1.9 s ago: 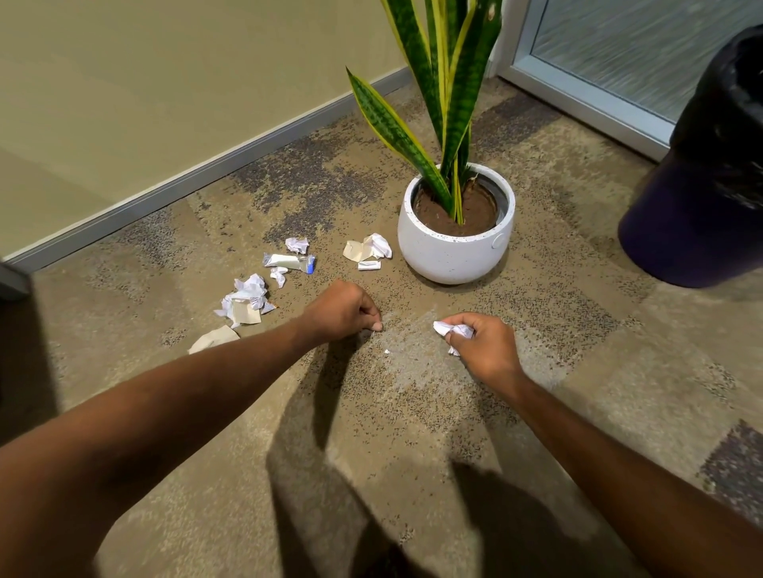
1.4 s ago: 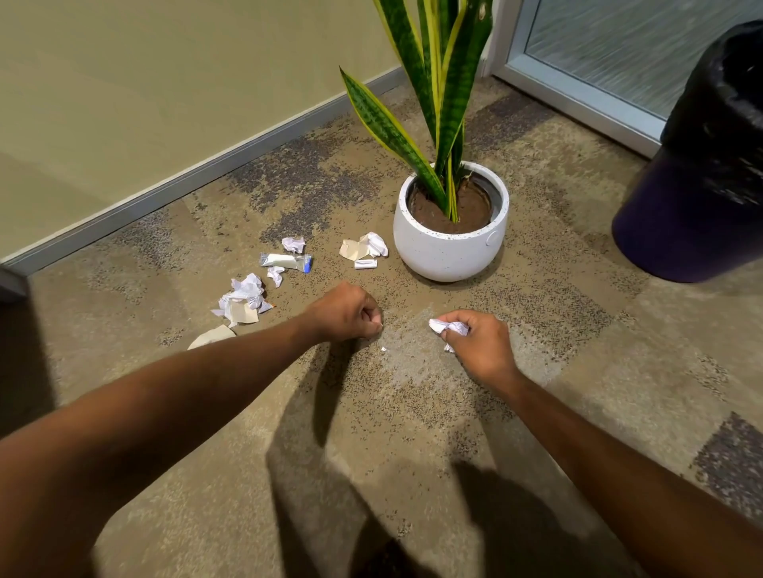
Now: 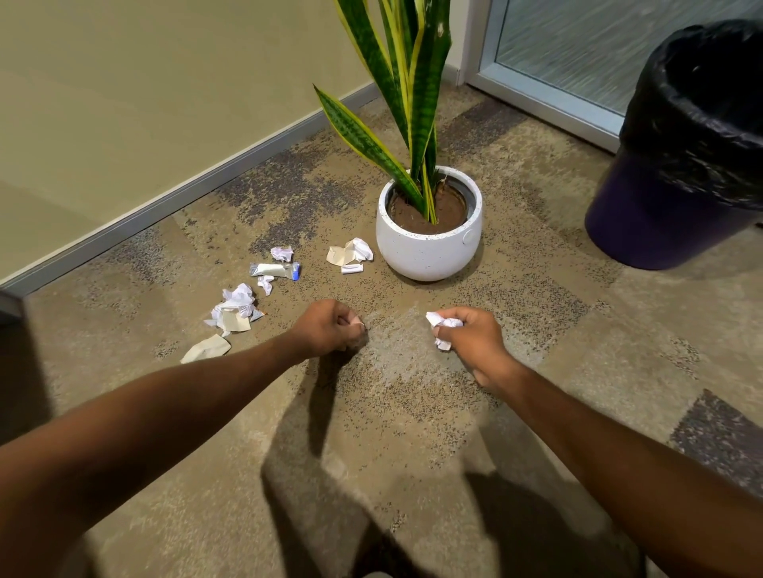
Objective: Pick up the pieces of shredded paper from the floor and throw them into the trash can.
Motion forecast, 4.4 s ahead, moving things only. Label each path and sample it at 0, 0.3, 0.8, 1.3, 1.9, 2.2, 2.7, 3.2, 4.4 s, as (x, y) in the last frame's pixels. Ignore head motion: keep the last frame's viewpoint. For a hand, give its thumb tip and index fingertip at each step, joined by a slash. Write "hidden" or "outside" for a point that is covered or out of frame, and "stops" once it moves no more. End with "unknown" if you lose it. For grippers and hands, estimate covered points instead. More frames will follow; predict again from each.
small crumpled white paper wad: (444, 328) (461, 319) (583, 181) outside hidden hidden hidden hidden hidden
left hand: (358, 334)/(353, 335) (381, 303)/(376, 309) (564, 175)/(566, 180) outside (703, 7)/(709, 70) (534, 61)/(556, 109) (473, 79)/(494, 126) (420, 135)/(432, 189) (280, 285)/(229, 257)
right hand: (437, 334)/(437, 318) (456, 323)/(459, 306) (567, 194)/(568, 173) outside outside (632, 102)/(631, 83) outside (585, 105)/(581, 87) (256, 269)/(274, 232)

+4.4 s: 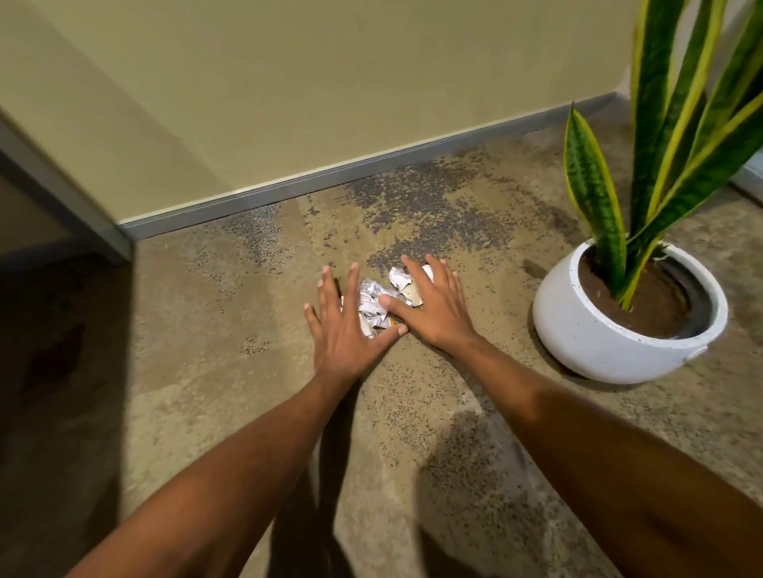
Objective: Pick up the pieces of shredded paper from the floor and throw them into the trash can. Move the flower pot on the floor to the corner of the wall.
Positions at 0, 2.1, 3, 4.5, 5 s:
bunch of torn paper scraps: (387, 298) outside outside stops
white pot with snake plant: (628, 313) (628, 313) (628, 313) outside outside
left hand: (402, 321)/(354, 269) outside outside outside/(710, 156) unknown

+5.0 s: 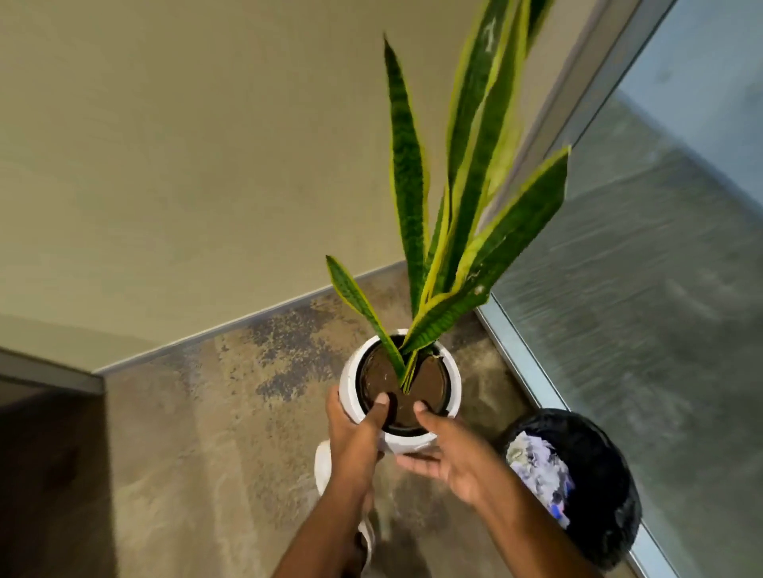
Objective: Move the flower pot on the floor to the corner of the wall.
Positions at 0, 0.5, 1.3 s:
white pot with snake plant: (401, 391) (430, 310) (426, 267)
left hand: (387, 401)/(362, 380) (426, 307)/(396, 290) (422, 282)/(416, 275)
right hand: (412, 412)/(409, 415) (435, 343)/(426, 346) (428, 294)/(425, 298)

